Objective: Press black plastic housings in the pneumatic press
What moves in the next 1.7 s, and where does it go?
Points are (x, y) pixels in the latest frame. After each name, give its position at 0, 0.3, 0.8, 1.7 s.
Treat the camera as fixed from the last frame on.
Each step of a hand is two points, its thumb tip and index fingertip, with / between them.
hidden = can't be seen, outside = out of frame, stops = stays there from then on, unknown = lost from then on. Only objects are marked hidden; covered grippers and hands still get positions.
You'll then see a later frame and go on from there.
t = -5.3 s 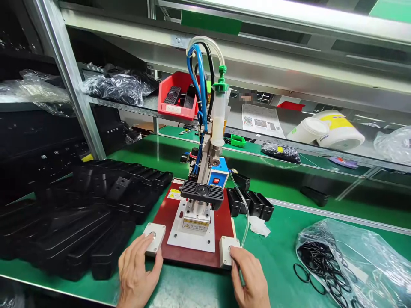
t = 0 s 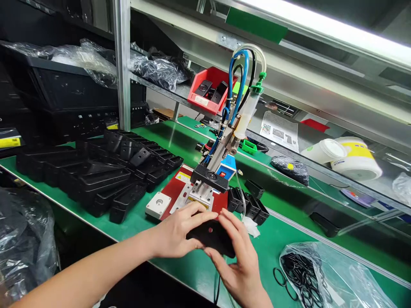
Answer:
black plastic housing: (212, 237) (217, 191) (215, 175) (214, 176)
left hand: (203, 239)/(218, 214) (213, 201)/(214, 176) (209, 161)/(211, 165) (206, 163)/(209, 162)
right hand: (212, 250)/(225, 219) (219, 200)/(227, 181) (222, 174)/(220, 168) (228, 174)/(220, 171)

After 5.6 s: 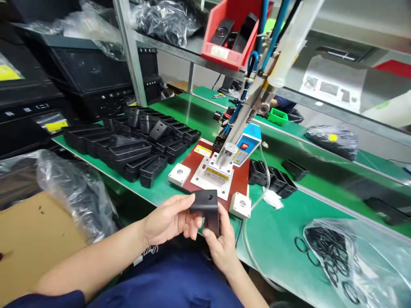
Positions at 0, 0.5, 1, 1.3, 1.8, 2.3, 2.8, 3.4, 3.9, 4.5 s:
black ribbed plastic housing: (206, 208) (210, 212) (218, 223) (220, 231) (236, 255) (230, 263) (217, 221) (235, 146) (232, 149) (232, 149)
left hand: (195, 195)/(203, 213) (197, 188)/(206, 211) (207, 202)/(215, 231) (210, 209)/(216, 226) (212, 250)/(219, 212) (214, 250)/(220, 224) (212, 204)/(207, 213) (227, 135)/(226, 133) (222, 137)/(224, 138) (192, 187)/(195, 181)
right hand: (205, 227)/(211, 203) (217, 217)/(202, 219) (212, 232)/(218, 210) (233, 225)/(236, 213) (239, 239)/(270, 272) (241, 231)/(261, 240) (228, 222)/(233, 207) (234, 153)/(243, 140) (233, 151)/(238, 141) (322, 232)/(319, 234)

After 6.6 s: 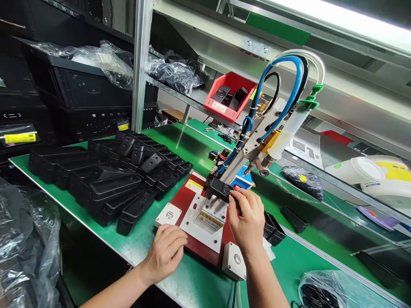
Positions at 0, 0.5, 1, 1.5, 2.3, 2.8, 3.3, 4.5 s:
left hand: (180, 242)/(188, 245) (180, 242)/(188, 246) (181, 242)/(188, 246) (181, 244)/(188, 248) (171, 228)/(174, 217) (173, 224)/(174, 220) (172, 224)/(176, 217) (173, 224)/(177, 218)
right hand: (231, 197)/(230, 192) (221, 198)/(223, 188) (219, 201)/(222, 186) (217, 201)/(223, 185) (234, 278)/(236, 263) (232, 273)/(235, 260) stops

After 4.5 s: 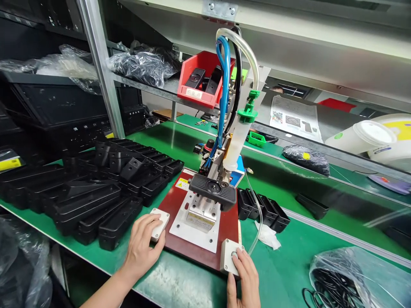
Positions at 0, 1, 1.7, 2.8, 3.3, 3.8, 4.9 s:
black ribbed plastic housing: (213, 189) (213, 189) (213, 189) (213, 189) (214, 190) (214, 186) (203, 226)
left hand: (160, 230)/(162, 223) (160, 230)/(162, 224) (160, 230)/(163, 223) (160, 229)/(163, 223) (159, 229)/(162, 223) (159, 230)/(162, 223) (189, 265)/(190, 232)
right hand: (231, 273)/(233, 257) (231, 273)/(232, 257) (231, 272)/(232, 257) (238, 259)/(239, 245) (213, 201)/(223, 183) (217, 197)/(226, 185) (207, 266)/(222, 233)

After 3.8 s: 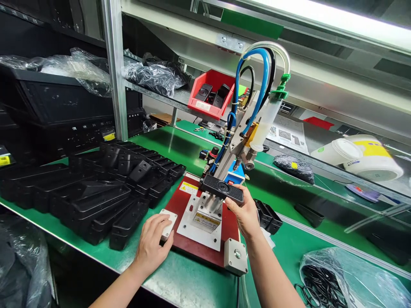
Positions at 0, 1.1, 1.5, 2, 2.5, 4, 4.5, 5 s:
black ribbed plastic housing: (222, 189) (214, 222) (222, 269) (223, 293) (223, 291) outside (247, 307) (234, 307)
left hand: (169, 229)/(172, 223) (204, 257)/(202, 229) (221, 270)/(221, 259) (223, 278)/(231, 286) (226, 285)/(230, 292) outside outside outside
right hand: (226, 198)/(232, 188) (223, 255)/(232, 228) outside/(234, 274) (309, 295)/(310, 294) (306, 295)/(310, 297) unknown

